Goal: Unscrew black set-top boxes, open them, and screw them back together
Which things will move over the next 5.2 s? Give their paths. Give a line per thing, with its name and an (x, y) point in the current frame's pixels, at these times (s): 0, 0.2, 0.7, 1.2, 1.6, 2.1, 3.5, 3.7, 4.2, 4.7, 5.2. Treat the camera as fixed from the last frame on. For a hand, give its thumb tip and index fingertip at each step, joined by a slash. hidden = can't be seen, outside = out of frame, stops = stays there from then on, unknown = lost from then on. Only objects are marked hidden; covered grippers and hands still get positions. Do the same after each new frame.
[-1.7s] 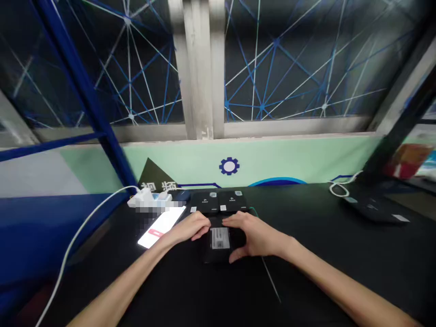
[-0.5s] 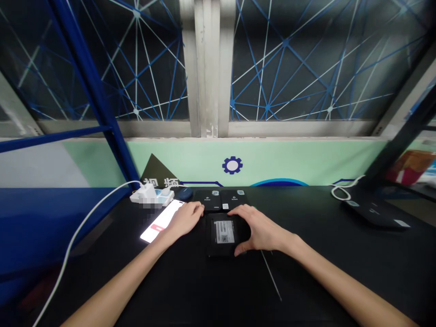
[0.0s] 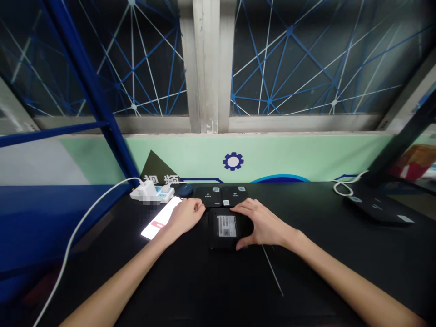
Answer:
black set-top box: (228, 228) (225, 231) (226, 232) (226, 232) (226, 232) (225, 233) (217, 201) (211, 202) (207, 193) stops
bright green and black screwdriver: (268, 258) (268, 258) (268, 258) (268, 258) (268, 258) (268, 258) (268, 258) (268, 258) (268, 258) (268, 258) (259, 241)
left hand: (202, 207)/(196, 215) (203, 207)/(197, 215) (206, 213)/(197, 220) (210, 214)/(204, 222) (225, 236)/(221, 209) (224, 242)/(214, 216) (221, 215)/(217, 194) (220, 211)/(212, 195) (201, 201)/(204, 194) (195, 202)/(201, 196) (201, 203)/(202, 197)
right hand: (237, 251)/(229, 210) (236, 253)/(228, 215) (252, 202)/(257, 211) (250, 208)/(264, 217) (250, 207)/(262, 216) (247, 206)/(249, 212) (255, 199)/(248, 194) (254, 200)/(250, 200) (253, 202)/(250, 208) (248, 209)/(246, 212) (249, 217)/(249, 219)

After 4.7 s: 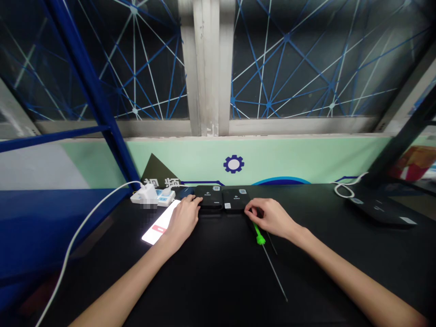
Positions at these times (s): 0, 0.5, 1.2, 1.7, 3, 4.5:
black set-top box: (236, 200) (236, 200) (236, 200) (236, 200) (239, 213) (236, 231)
bright green and black screwdriver: (262, 243) (262, 244) (264, 244) (279, 248) stops
small dark green screwdriver: (269, 237) (269, 237) (269, 237) (287, 252) (291, 251) (291, 251)
left hand: (197, 205)/(202, 199) (202, 207)/(204, 200) (208, 209)/(209, 201) (207, 209)/(208, 201) (208, 211)/(208, 201) (212, 218)/(216, 216)
right hand: (250, 212)/(248, 215) (251, 220)/(251, 222) (250, 221)/(254, 209) (259, 226)/(262, 216) (244, 229)/(241, 206) (249, 252)/(237, 215)

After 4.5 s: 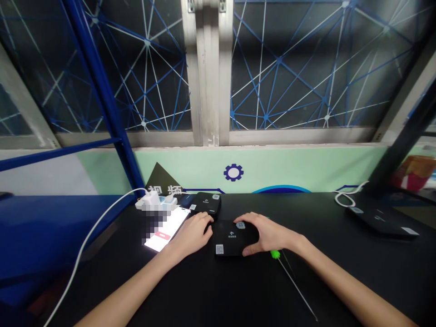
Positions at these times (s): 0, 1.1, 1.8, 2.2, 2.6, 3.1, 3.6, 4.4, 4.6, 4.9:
black set-top box: (234, 238) (231, 237) (230, 228) (229, 228) (228, 241) stops
bright green and black screwdriver: (277, 256) (277, 256) (277, 256) (277, 256) (277, 256) (276, 257) (265, 242) (255, 207) (253, 208) (249, 207)
left hand: (211, 225)/(215, 223) (226, 246)/(220, 223) (220, 222)/(221, 209) (223, 222)/(224, 234) (221, 268)/(231, 228) (222, 230)/(224, 219) (221, 226)/(223, 220) (219, 224)/(225, 224) stops
right hand: (246, 258)/(236, 222) (244, 252)/(236, 217) (239, 230)/(238, 210) (243, 231)/(241, 221) (247, 222)/(248, 223) (254, 232)/(271, 234) (250, 214)/(263, 225) (267, 195)/(263, 198) (264, 196)/(257, 192) (242, 212)/(242, 207)

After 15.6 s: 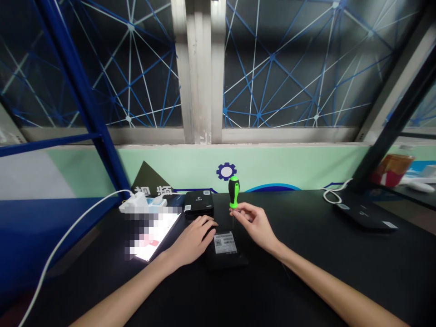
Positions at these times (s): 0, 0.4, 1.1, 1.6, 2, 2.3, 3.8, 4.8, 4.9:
bright green and black screwdriver: (234, 205) (234, 210) (234, 207) (234, 208) (234, 208) (236, 208) (242, 202) (254, 227) (255, 224)
left hand: (215, 231)/(221, 227) (215, 230)/(221, 227) (215, 230)/(221, 227) (215, 230)/(221, 227) (215, 230)/(220, 228) (215, 230)/(221, 227) (215, 230)/(221, 228) (215, 231)/(207, 235) (215, 233)/(201, 240)
right hand: (233, 213)/(231, 213) (229, 216)/(232, 218) (232, 214)/(234, 215) (229, 217)/(231, 215) (231, 215)/(230, 214) (230, 215)/(232, 215) (237, 209)/(234, 208) (237, 216)/(240, 231) (238, 213)/(241, 229)

